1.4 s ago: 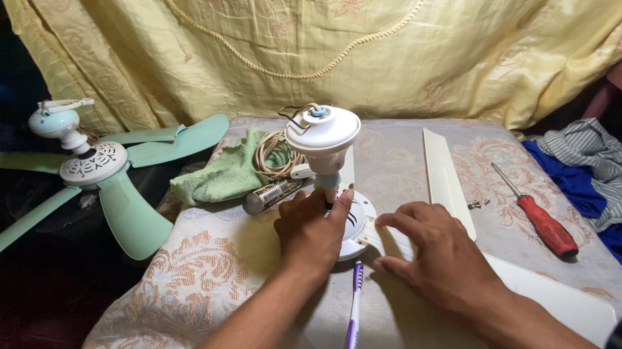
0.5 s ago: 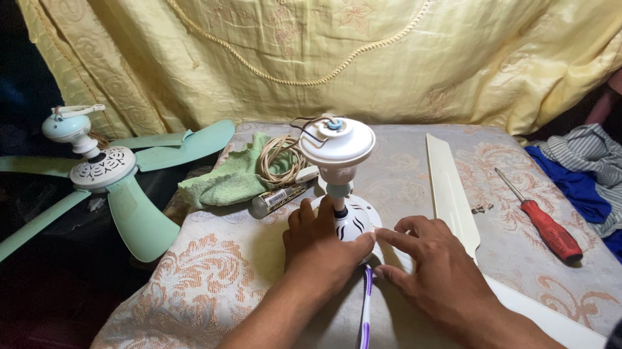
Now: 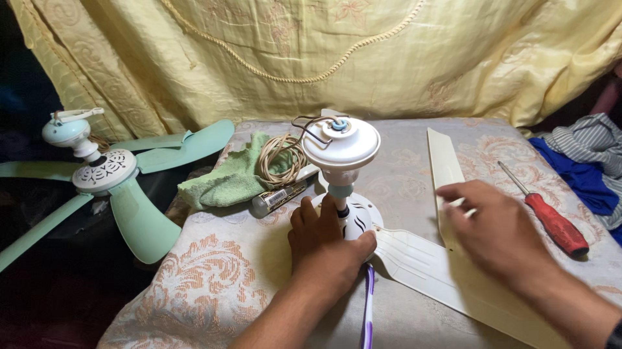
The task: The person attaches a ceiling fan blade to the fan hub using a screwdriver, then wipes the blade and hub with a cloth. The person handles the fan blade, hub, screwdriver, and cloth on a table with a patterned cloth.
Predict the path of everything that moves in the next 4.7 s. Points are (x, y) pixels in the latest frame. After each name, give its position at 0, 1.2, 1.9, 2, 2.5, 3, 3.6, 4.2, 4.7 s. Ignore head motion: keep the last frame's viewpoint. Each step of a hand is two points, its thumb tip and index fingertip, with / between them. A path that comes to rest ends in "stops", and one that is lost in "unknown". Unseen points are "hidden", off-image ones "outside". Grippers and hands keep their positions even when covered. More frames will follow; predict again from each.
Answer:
cream fan blade: (457, 283) (481, 291) (483, 291) (483, 291) (463, 296) (451, 293) (450, 292) (445, 300) (443, 299)
small metal screw: hidden (492, 205) (447, 216) (439, 217) (389, 229) (372, 229) (371, 230) stops
right hand: (442, 207)/(440, 194) (496, 208)/(500, 212) (464, 179)/(469, 181) (449, 189)/(453, 191) (391, 233)/(396, 234) (376, 229)/(377, 226) (370, 231)/(374, 224) stops

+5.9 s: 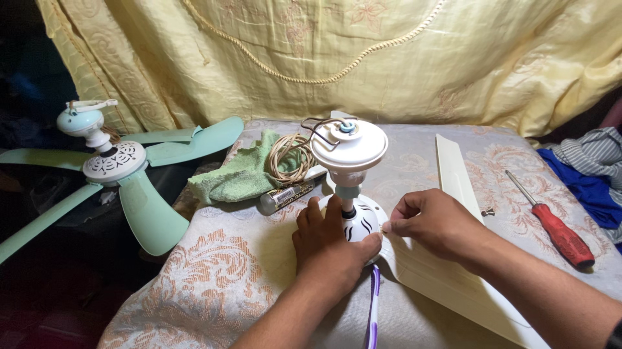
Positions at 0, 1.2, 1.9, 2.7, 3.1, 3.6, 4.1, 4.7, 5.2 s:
cream fan blade: (462, 289) (492, 297) stops
red-handled screwdriver: (552, 224) (562, 201) (483, 148) (447, 160) (429, 169) (430, 184) (432, 169) (427, 163) (439, 162)
right hand: (384, 225)/(398, 235) (556, 212)/(567, 201) (489, 121)/(480, 134) (450, 137)/(444, 142) (431, 155)/(413, 136) (442, 185)/(408, 165) (419, 165)/(422, 160) (412, 169)/(409, 165) (434, 135)/(419, 157)

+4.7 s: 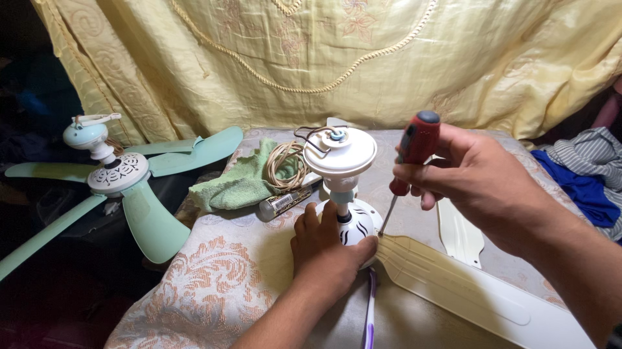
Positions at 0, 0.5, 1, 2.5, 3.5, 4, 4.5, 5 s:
left hand: (374, 244)/(332, 203) (375, 242)/(332, 203) (350, 201)/(323, 243) (336, 133)/(326, 122) (340, 136)/(326, 123) (337, 135)/(325, 123) (338, 138)/(325, 125) (334, 137)/(322, 127)
right hand: (400, 171)/(398, 168) (419, 139)/(407, 160) (409, 142)/(401, 165) (415, 130)/(422, 137) (425, 113)/(410, 136) (417, 135)/(394, 119) (409, 140)/(414, 132) (424, 122)/(406, 133)

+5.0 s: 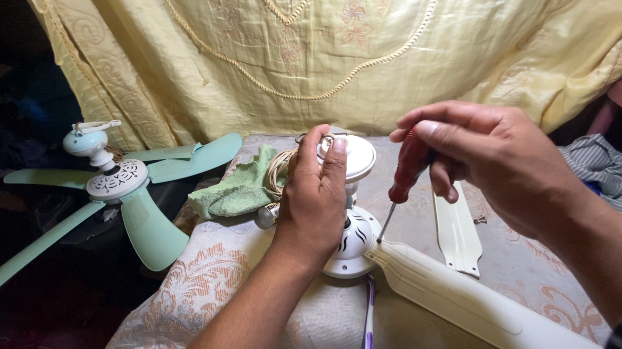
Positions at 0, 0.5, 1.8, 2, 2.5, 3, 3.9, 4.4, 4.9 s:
red-handled screwdriver: (406, 174) (411, 174) (414, 172) (412, 171) (411, 174) (403, 182) (402, 175) (409, 178) (393, 174)
left hand: (337, 143)/(324, 132) (338, 142)/(323, 128) (350, 123)/(339, 121) (350, 122)/(343, 125) (346, 126)/(346, 120) (341, 128)/(337, 121) stops
right hand: (425, 129)/(408, 139) (452, 112)/(408, 125) (421, 117)/(418, 112) (427, 123)/(412, 131) (410, 127)/(414, 123) (406, 145)/(418, 148) (424, 129)/(399, 131) (413, 128)/(427, 131) (419, 114)/(409, 128)

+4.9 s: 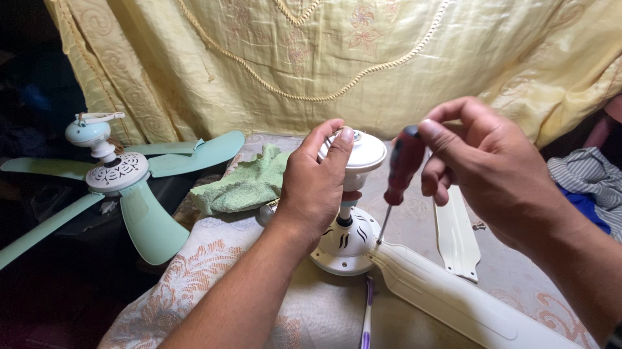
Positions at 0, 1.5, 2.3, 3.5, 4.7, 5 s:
red-handled screwdriver: (400, 176) (410, 176) (403, 177) (411, 172) (471, 170) (485, 205)
left hand: (349, 130)/(345, 125) (349, 132)/(345, 124) (351, 133)/(347, 125) (353, 137)/(347, 128) (351, 134)/(337, 125) (351, 137)/(332, 122)
right hand: (429, 119)/(417, 132) (427, 128)/(405, 141) (412, 136)/(406, 141) (412, 150)/(409, 129) (492, 142)/(489, 154) (504, 191)/(482, 200)

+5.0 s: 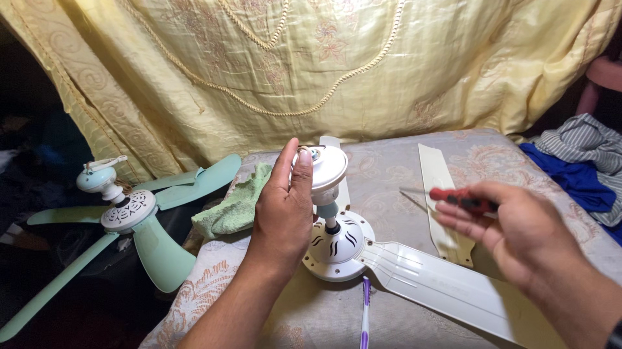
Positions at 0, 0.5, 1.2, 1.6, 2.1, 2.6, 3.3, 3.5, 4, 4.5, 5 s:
red-handled screwdriver: (453, 198) (416, 210) (408, 210) stops
small metal screw: hidden hidden hidden (467, 209) (470, 209) (472, 216) (491, 196) (465, 190) (368, 238) (355, 253) (354, 255)
left hand: (307, 154)/(297, 140) (306, 165)/(274, 157) (332, 221)/(322, 228) (343, 232)/(328, 224) (346, 236)/(328, 220) (347, 234)/(325, 219) (344, 236)/(326, 220) (352, 246)/(326, 219) (351, 265)/(327, 219) (353, 266)/(318, 217) (353, 265)/(313, 213)
right hand: (472, 181)/(456, 192) (411, 227)/(425, 202) (429, 214)/(440, 200) (479, 220)/(482, 201) (475, 221)/(470, 208) (472, 217)/(478, 221) (492, 190)/(496, 187) (471, 189)/(467, 187) (368, 237)/(371, 234) (354, 250)/(364, 249) (354, 250)/(366, 252)

